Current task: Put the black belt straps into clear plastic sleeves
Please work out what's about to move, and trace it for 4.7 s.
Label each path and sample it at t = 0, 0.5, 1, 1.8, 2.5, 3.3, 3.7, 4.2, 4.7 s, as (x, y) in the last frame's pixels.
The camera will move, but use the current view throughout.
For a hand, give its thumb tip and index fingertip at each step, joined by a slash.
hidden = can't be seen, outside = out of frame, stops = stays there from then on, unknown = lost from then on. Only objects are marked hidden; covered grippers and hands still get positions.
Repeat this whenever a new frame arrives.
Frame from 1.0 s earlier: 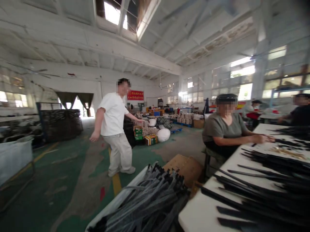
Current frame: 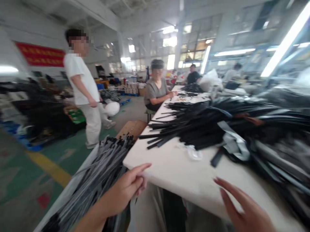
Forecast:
clear plastic sleeve: hidden (188, 141) (166, 149) (161, 152) (162, 150) (161, 150) (164, 153) (175, 152) (174, 158)
black belt strap: hidden hidden hidden (203, 125) (189, 132) (194, 135) (195, 142) (192, 147) (200, 143)
left hand: (146, 177)/(150, 166) (192, 141)/(188, 135) (177, 132)/(174, 128) (172, 129)/(174, 124) (176, 133)/(178, 126) (175, 130)/(174, 121) (178, 139)/(182, 132) (191, 145)/(190, 140) (193, 145)/(191, 142)
right hand: (219, 192)/(213, 178) (191, 135)/(187, 139) (179, 126)/(180, 128) (206, 127)/(210, 131) (191, 134)/(192, 138) (197, 135)/(200, 141) (198, 142)/(202, 148) (191, 146)/(195, 150) (195, 139)/(198, 143)

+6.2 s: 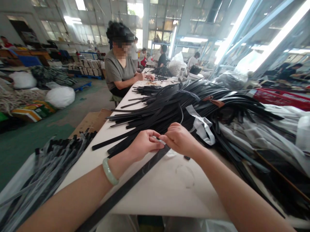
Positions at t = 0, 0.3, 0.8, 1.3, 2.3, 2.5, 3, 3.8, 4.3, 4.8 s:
clear plastic sleeve: (121, 193) (130, 182) (131, 178) (129, 174) hidden outside hidden hidden hidden hidden
black belt strap: (148, 166) (143, 170) (138, 170) (131, 171) hidden outside hidden hidden hidden hidden
clear plastic sleeve: hidden hidden hidden hidden hidden hidden (152, 147) (163, 134) (148, 136) (156, 141)
left hand: (168, 146)/(161, 139) (166, 145)/(161, 139) (164, 144)/(159, 137) (160, 137)/(155, 132) unknown
right hand: (166, 129)/(176, 139) (162, 131)/(171, 140) (165, 127)/(174, 138) (175, 113)/(169, 122) (159, 139)/(158, 132) (163, 132)/(164, 128) (164, 148)/(161, 145) (169, 135)/(165, 136) (154, 149)/(148, 150) (148, 140)/(149, 142)

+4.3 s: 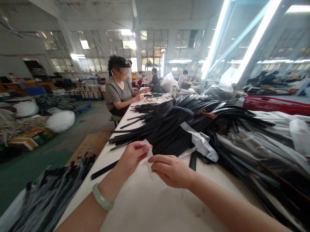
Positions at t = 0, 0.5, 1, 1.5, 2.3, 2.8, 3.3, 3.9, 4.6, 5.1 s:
clear plastic sleeve: (149, 158) (158, 163) (159, 164) (157, 162) (133, 155) (136, 159) (150, 165) (156, 176) (152, 181) (142, 167)
black belt strap: hidden hidden hidden hidden hidden hidden (161, 147) (177, 136) (170, 137) (133, 140)
left hand: (151, 146)/(150, 148) (151, 146)/(154, 146) (156, 147)/(150, 161) (153, 147)/(148, 161) (132, 140)/(131, 136) (140, 152)/(141, 140) (149, 160)/(151, 149) (161, 164)/(161, 153) (165, 161)/(159, 145) (131, 135)/(130, 129)
right hand: (157, 172)/(151, 173) (150, 162)/(151, 163) (161, 158)/(161, 163) (163, 162)/(160, 162) (148, 149)/(143, 148) (150, 151)/(147, 152) (168, 146)/(165, 145) (162, 157)/(159, 159) (162, 145)/(166, 148) (158, 215)/(145, 190)

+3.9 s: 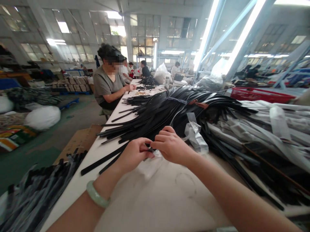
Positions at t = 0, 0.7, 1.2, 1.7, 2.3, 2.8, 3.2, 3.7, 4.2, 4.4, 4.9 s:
clear plastic sleeve: (149, 166) (146, 172) (135, 159) (133, 190) (136, 189) (133, 191) (130, 205) (124, 216) (126, 210) (123, 206) (129, 203)
black belt strap: (170, 126) (163, 127) (124, 133) (137, 124) (156, 141) (157, 147) (149, 166) (142, 179) (142, 177) (133, 188) (134, 192)
left hand: (155, 155)/(155, 144) (158, 151)/(152, 136) (122, 127)/(120, 121) (138, 137)/(134, 126) (156, 152)/(148, 135) (156, 154)/(148, 135) (156, 158)/(148, 136) (157, 161)/(149, 137) (156, 154)/(150, 134) (157, 152)/(150, 135) (153, 148)/(142, 130)
right hand: (156, 147)/(152, 150) (155, 136)/(159, 138) (152, 204)/(139, 182) unknown

